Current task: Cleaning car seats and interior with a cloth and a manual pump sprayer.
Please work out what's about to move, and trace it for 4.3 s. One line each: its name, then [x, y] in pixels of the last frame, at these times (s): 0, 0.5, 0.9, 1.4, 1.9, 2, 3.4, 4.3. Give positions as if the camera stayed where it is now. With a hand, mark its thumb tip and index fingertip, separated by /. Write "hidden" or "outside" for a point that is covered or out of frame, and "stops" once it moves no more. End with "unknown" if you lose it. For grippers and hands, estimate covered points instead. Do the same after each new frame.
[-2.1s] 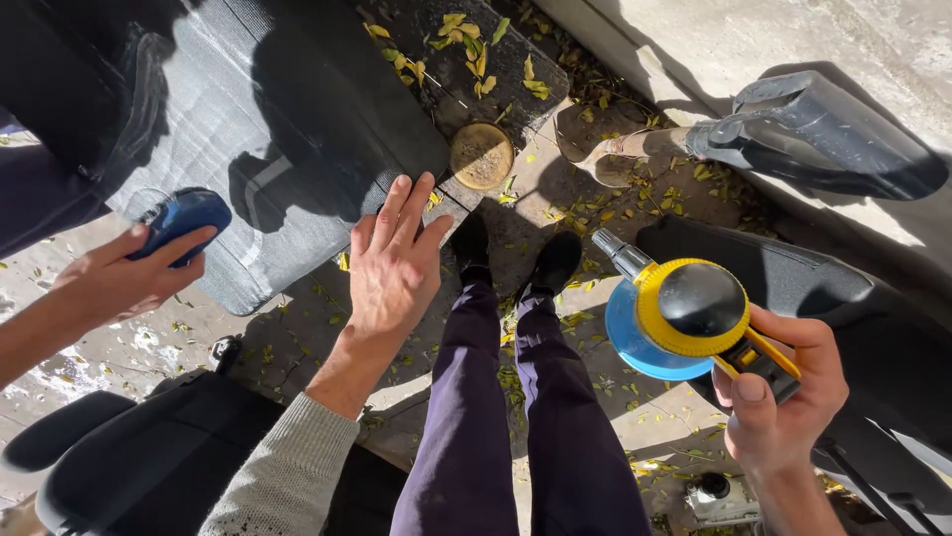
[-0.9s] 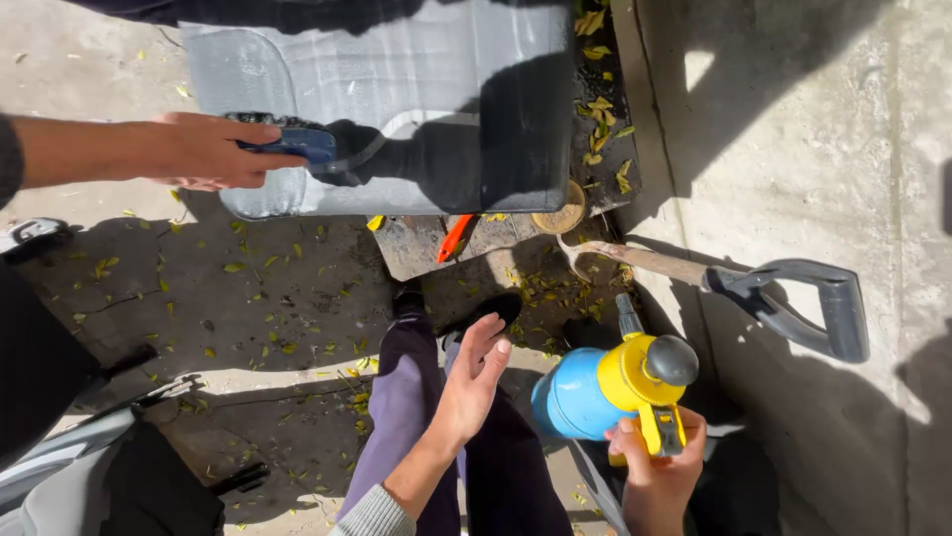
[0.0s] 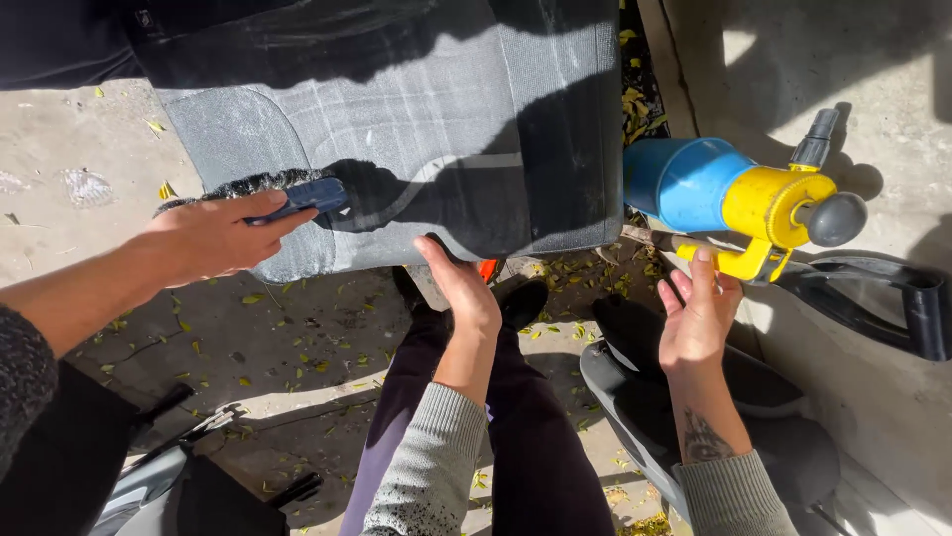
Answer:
blue and yellow pump sprayer: [729, 194] [682, 154] [682, 154] [682, 154] [682, 154] [682, 154] [705, 303] [765, 314]
gray car bench seat cushion: [402, 127] [396, 88] [388, 53] [300, 30] [352, 29] [345, 21] [371, 95] [371, 95]
left hand: [421, 245]/[434, 222] [307, 281]/[327, 270] [266, 254]/[274, 232] [95, 256]/[102, 220] outside outside [575, 412]/[588, 369] [569, 444]/[573, 424]
right hand: [703, 257]/[717, 257] outside outside outside [501, 52]/[484, 38] [487, 73]/[475, 58] [791, 358]/[731, 337] [790, 332]/[739, 320]

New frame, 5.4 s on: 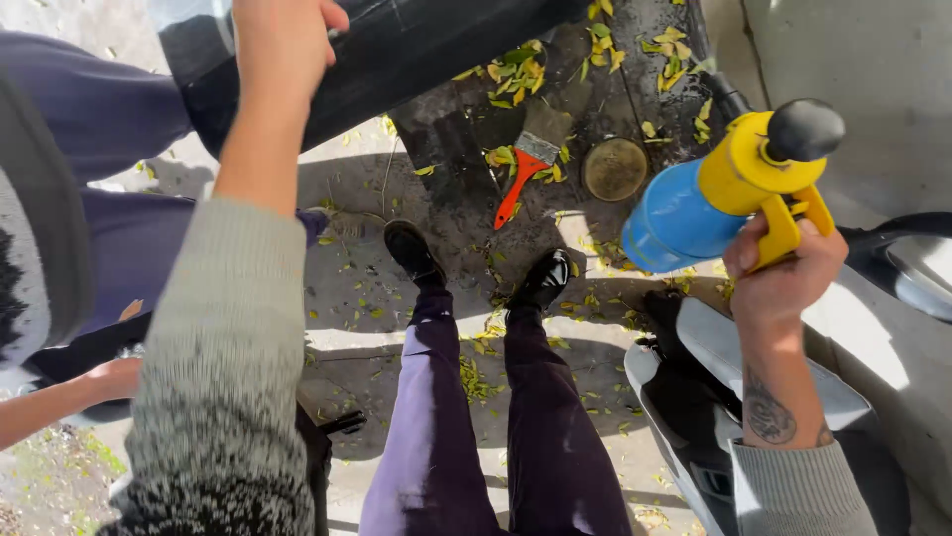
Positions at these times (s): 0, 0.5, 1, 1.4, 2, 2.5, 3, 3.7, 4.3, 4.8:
blue and yellow pump sprayer: [721, 194] [745, 199] [609, 244] [619, 212] [742, 146] [743, 139] [779, 119] [738, 130] [627, 185] [550, 191]
gray car bench seat cushion: [379, 52] [320, 31] [250, 5] outside stops
right hand: [812, 226]/[764, 228] [826, 239]/[787, 254] [692, 271]/[655, 245] [690, 233]/[662, 232] [855, 164]/[784, 176] [829, 119]/[775, 139] [921, 81]/[832, 115] [839, 142]/[787, 168] [697, 166]/[684, 183] [584, 175]/[563, 194]

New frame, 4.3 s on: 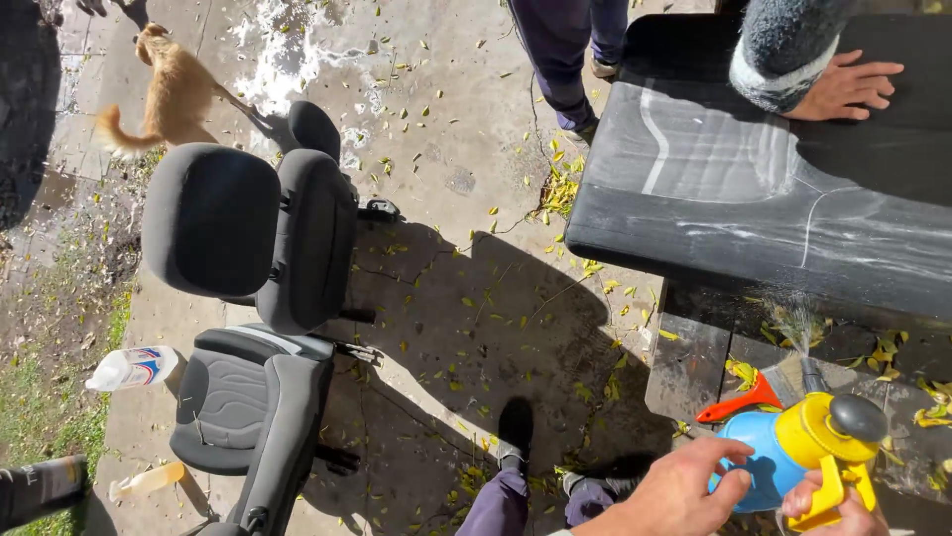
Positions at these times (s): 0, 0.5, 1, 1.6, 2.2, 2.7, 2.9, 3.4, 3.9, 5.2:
blue and yellow pump sprayer: [791, 447] [724, 405] [687, 402] [694, 407] [638, 384] [545, 339] [527, 325] [583, 345] [544, 331] [661, 373]
right hand: [877, 478]/[853, 483] [763, 414]/[735, 416] [722, 447]/[689, 432] [722, 460]/[710, 431] [659, 424]/[640, 409] [549, 369]/[545, 352] [529, 356]/[525, 338] [584, 376]/[574, 364] [548, 359]/[545, 342] [642, 415]/[635, 413]

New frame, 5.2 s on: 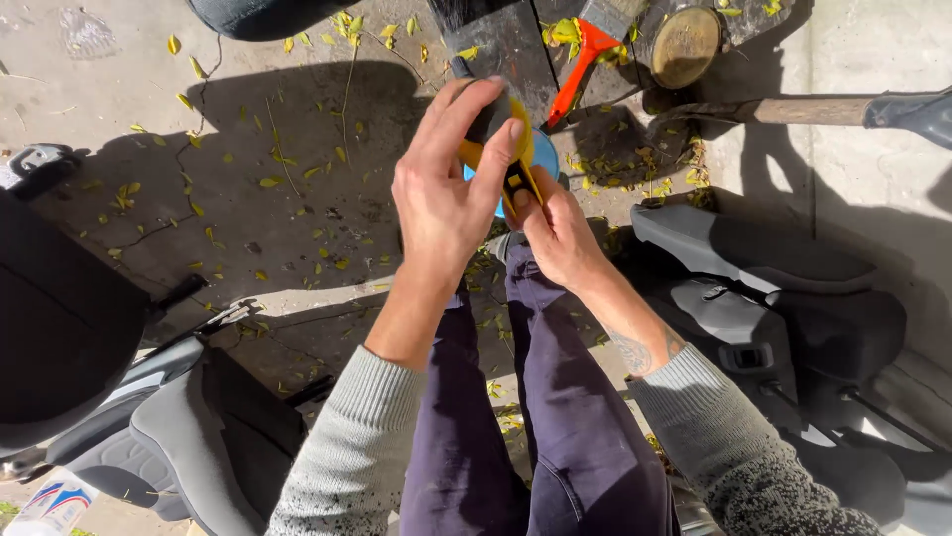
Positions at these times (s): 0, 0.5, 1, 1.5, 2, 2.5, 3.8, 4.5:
blue and yellow pump sprayer: [513, 149] [600, 128] [688, 93] [766, 68] [734, 75] [636, 105] outside outside
left hand: [505, 120]/[479, 85] [608, 97]/[588, 58] [712, 56]/[690, 14] [811, 32]/outside [734, 92]/[765, 61] [578, 239]/[598, 229] [608, 257]/[626, 260] [635, 261]/[652, 263]
right hand: [523, 201]/[516, 202] [594, 188]/[584, 189] [666, 163]/[654, 167] [731, 148]/[712, 154] [750, 120]/[720, 126] [656, 134]/[636, 147] outside outside

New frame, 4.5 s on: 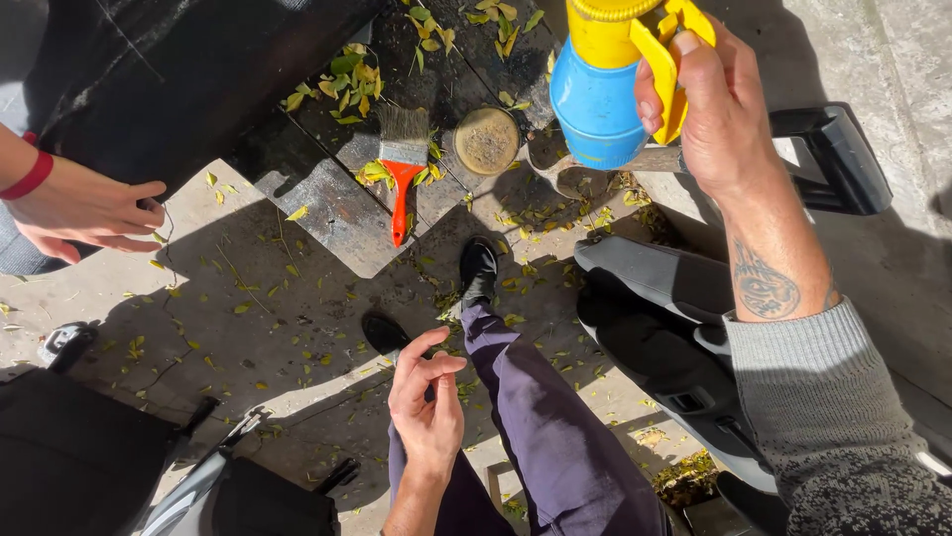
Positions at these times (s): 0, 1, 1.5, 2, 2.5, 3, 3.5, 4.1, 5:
blue and yellow pump sprayer: [610, 67] [333, 292] [225, 342] [176, 392] [291, 320] [439, 265] outside outside outside
left hand: [446, 366]/[458, 367] [330, 468]/[335, 470] [243, 521]/[245, 523] outside [204, 534]/outside [281, 504]/[288, 508] outside outside unknown
right hand: [692, 37]/[649, 74] [363, 292]/[359, 309] [246, 345]/[250, 357] [197, 400]/[203, 408] [326, 330]/[318, 336] [498, 277]/[468, 287] outside outside outside

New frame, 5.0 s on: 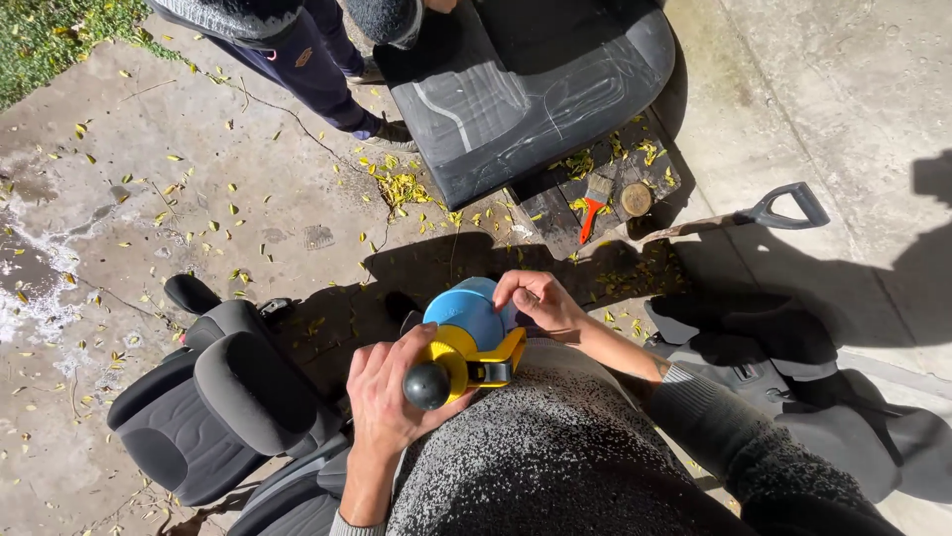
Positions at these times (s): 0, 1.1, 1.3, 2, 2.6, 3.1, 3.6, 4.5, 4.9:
blue and yellow pump sprayer: [458, 342] [508, 255] [544, 201] [621, 147] [615, 35] [576, 19] [577, 21] [576, 48] [574, 43]
left hand: [470, 385]/[424, 330] [510, 263]/[493, 210] [550, 183]/[528, 166] [644, 99]/[628, 88] [542, 93]/[529, 77] [474, 218]/[474, 210] [468, 201]/[470, 191] [485, 186]/[491, 179] [485, 180]/[491, 173]
right hand: [507, 304]/[501, 301] [514, 311]/[526, 296] [550, 263]/[565, 255] [619, 211]/[628, 209] [662, 2]/[622, 54] outside/[575, 8] outside/[579, 23] [595, 39]/[572, 59] [593, 34]/[569, 52]

